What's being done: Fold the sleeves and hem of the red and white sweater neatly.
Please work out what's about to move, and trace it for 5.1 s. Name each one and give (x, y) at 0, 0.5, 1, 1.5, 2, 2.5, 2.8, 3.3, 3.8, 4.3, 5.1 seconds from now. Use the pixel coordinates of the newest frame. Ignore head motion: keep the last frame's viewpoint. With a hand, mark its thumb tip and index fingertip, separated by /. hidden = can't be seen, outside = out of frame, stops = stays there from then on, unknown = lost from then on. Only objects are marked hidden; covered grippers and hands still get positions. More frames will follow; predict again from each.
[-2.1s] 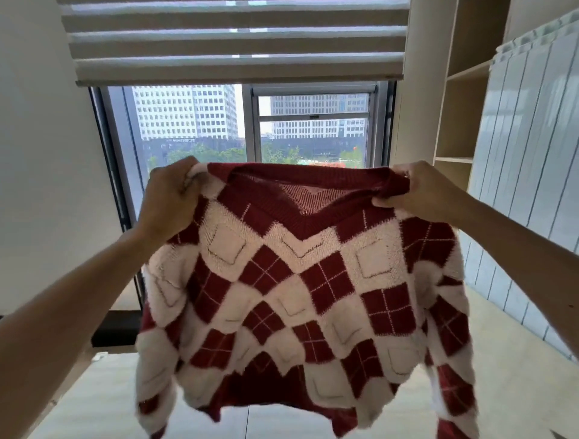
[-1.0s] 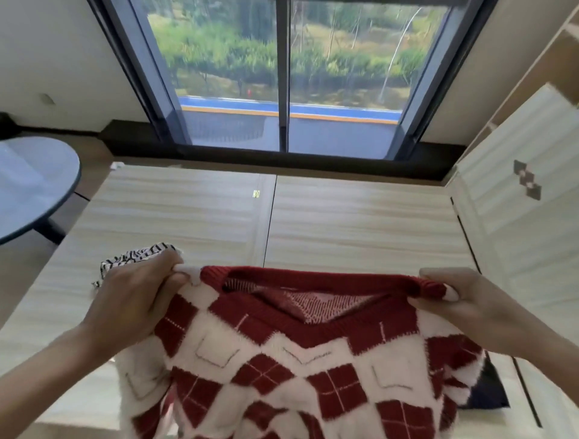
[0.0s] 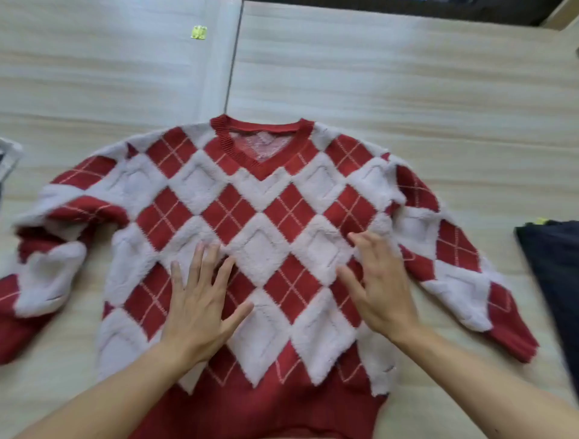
red and white argyle sweater: (258, 276) (252, 262) (262, 258) (250, 260) (253, 268) (234, 260) (245, 260) (240, 258) (241, 247) (261, 266) (264, 260)
left hand: (259, 298)/(239, 253) (339, 286)/(319, 241) (353, 306)/(328, 244) (364, 349)/(356, 293) (291, 320)/(281, 274) (53, 242)/(70, 259) (40, 282)/outside outside (253, 28)/outside (222, 190)/(209, 140) (236, 175)/(211, 120)
right hand: (353, 261)/(367, 231) (460, 227)/(477, 223) (557, 171)/(569, 170) (435, 73)/(431, 89) (278, 193)/(275, 171) (249, 142)/(259, 145) (224, 215)/(243, 193) (212, 212)/(235, 180) (305, 34)/(265, 80) (338, 161)/(350, 149) (302, 183)/(331, 123)

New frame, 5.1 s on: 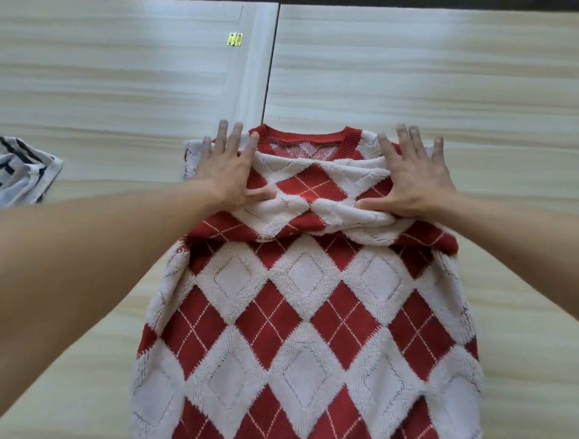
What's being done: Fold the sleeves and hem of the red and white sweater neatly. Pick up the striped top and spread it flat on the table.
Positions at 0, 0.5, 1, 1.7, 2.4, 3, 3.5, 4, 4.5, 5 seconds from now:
red and white argyle sweater: (308, 285) (305, 302) (282, 403) (306, 414) outside hidden outside outside outside hidden
left hand: (279, 190)/(252, 129) (269, 204)/(246, 175) (166, 358)/(190, 323) (248, 355)/(222, 283) (221, 364)/(210, 334) outside outside outside (376, 270)/(363, 189) outside
right hand: (353, 199)/(386, 130) (374, 201)/(388, 173) (454, 421)/(451, 400) (361, 348)/(384, 288) (454, 395)/(448, 369) unknown

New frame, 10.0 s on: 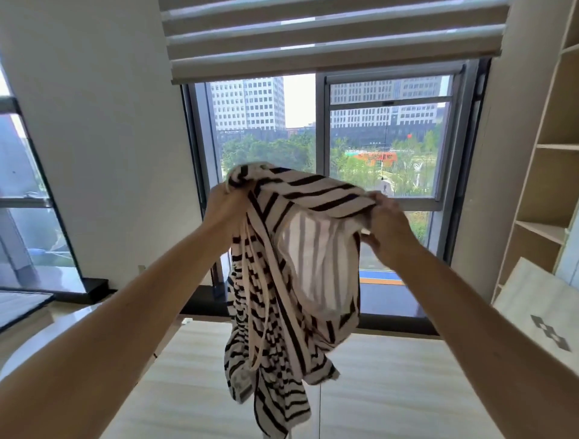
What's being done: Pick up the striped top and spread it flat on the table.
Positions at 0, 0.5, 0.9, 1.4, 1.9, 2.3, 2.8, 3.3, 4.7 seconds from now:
black and white striped top: (288, 285) (308, 303) (312, 308) (337, 317) (358, 296) (346, 294) (340, 308) (342, 332) outside
left hand: (250, 183)/(261, 188) (315, 206)/(307, 182) (292, 202)/(305, 198) (324, 239)/(324, 223) (258, 198)/(266, 202) (295, 190)/(285, 181) (255, 191)/(249, 208) (252, 243)/(243, 243) outside
right hand: (365, 214)/(353, 200) (310, 146)/(292, 140) (321, 270)/(326, 261) (349, 180)/(333, 182) (462, 148)/(445, 142) (455, 179)/(450, 181) (428, 199)/(432, 211) (445, 228)/(436, 231) outside

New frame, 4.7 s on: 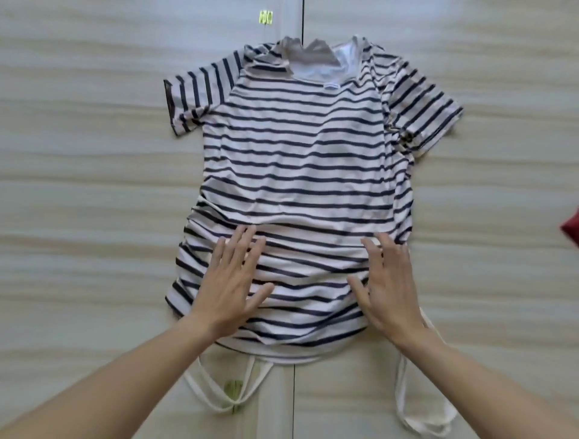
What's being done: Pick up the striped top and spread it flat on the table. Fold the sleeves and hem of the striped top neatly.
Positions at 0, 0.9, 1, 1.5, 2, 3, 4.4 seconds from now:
black and white striped top: (299, 204) (312, 243) (313, 247) (300, 224) (304, 209) (298, 207) (319, 199)
left hand: (272, 288)/(258, 244) (226, 351)/(221, 346) (268, 310)/(268, 294) (334, 227)/(318, 191) (332, 229)/(315, 192) (331, 231)/(315, 191) (266, 122)/(255, 103)
right hand: (355, 279)/(369, 250) (442, 358)/(437, 351) (426, 315)/(426, 306) (420, 161)/(433, 151) (454, 125)/(461, 133) (342, 170)/(354, 144) (349, 214)/(364, 187)

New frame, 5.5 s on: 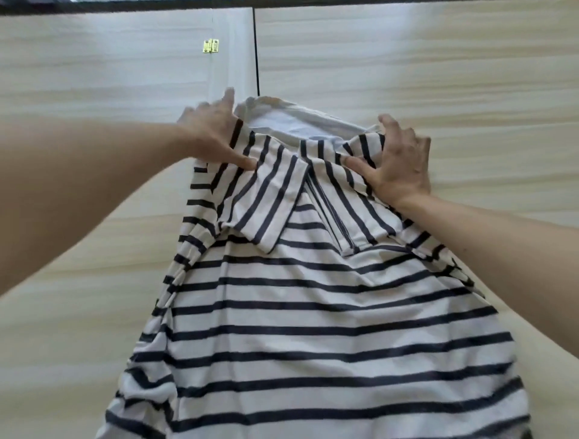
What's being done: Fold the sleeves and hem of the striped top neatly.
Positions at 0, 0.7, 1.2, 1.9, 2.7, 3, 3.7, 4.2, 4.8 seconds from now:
black and white striped top: (312, 285) outside outside outside outside outside outside outside outside
left hand: (259, 168)/(230, 111) (108, 251)/(110, 254) outside outside outside outside outside outside outside
right hand: (345, 158)/(379, 125) outside outside outside outside outside outside outside outside/(318, 394)

